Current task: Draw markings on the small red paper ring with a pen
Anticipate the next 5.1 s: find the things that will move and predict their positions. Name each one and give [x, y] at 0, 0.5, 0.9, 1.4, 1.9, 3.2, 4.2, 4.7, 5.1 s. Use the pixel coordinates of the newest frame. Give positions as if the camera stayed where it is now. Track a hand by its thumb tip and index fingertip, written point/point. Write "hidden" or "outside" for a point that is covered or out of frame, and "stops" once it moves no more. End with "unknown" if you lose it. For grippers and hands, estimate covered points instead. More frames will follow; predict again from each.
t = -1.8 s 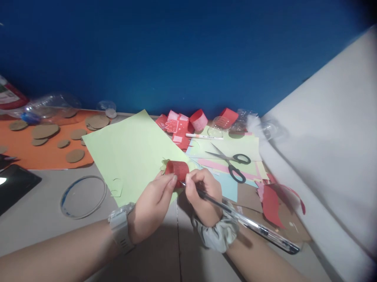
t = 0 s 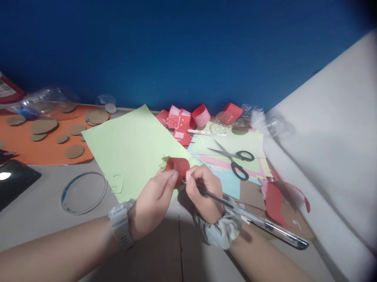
clear pen with black grip: [245, 213] [247, 216] [247, 217] [250, 223] [249, 224] [246, 212] stops
left hand: [177, 173]/[176, 189] [177, 173]/[176, 189] [177, 173]/[176, 189] [175, 167]/[183, 172] [180, 167]/[188, 167] [181, 174]/[186, 186] [180, 173]/[184, 186] stops
right hand: [186, 175]/[191, 186] [184, 177]/[191, 188] [184, 178]/[190, 189] [193, 179]/[196, 187] [193, 178]/[196, 188] [192, 171]/[196, 183] [190, 171]/[195, 183] stops

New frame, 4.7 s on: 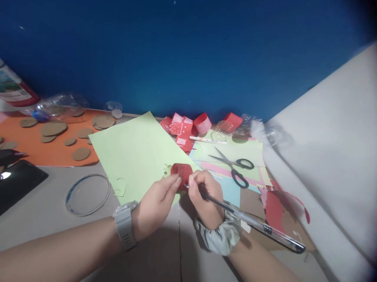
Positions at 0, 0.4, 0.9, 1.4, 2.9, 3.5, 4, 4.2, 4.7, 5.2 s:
clear pen with black grip: [245, 218] [244, 218] [245, 220] [251, 232] [248, 234] [243, 223] [243, 220] stops
left hand: [182, 178]/[184, 193] [181, 177]/[183, 191] [180, 177]/[183, 190] [178, 172]/[190, 172] [181, 177]/[187, 187] [181, 178]/[184, 191] stops
right hand: [190, 178]/[196, 190] [190, 178]/[195, 190] [189, 179]/[195, 191] [196, 185]/[198, 195] [194, 187]/[198, 196] [191, 178]/[194, 188] stops

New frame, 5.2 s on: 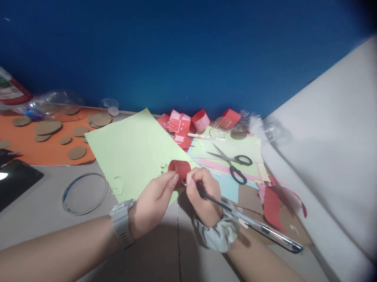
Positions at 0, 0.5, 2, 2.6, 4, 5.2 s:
clear pen with black grip: [243, 216] [243, 217] [243, 222] [246, 233] [249, 229] [241, 210]
left hand: [179, 175]/[180, 189] [177, 175]/[179, 188] [178, 174]/[181, 187] [171, 170]/[179, 164] [179, 174]/[185, 175] [178, 174]/[182, 173]
right hand: [187, 177]/[193, 188] [186, 178]/[193, 190] [183, 182]/[190, 193] [194, 185]/[198, 197] [192, 183]/[194, 193] [189, 173]/[194, 185]

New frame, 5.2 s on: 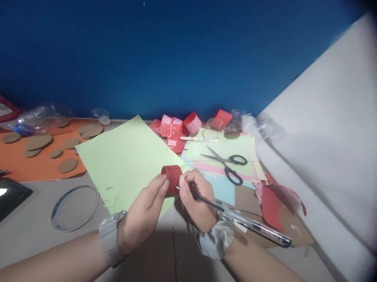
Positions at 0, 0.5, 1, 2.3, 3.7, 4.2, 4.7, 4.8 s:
clear pen with black grip: [233, 215] [233, 215] [233, 215] [236, 223] [234, 233] [235, 221] stops
left hand: [170, 181]/[176, 178] [170, 181]/[176, 177] [170, 180]/[178, 175] [169, 179]/[179, 176] [169, 176]/[178, 168] [173, 184]/[181, 172] stops
right hand: [180, 179]/[185, 191] [180, 179]/[185, 191] [180, 182]/[185, 191] [175, 186]/[181, 195] [184, 188]/[187, 199] [181, 181]/[186, 191] stops

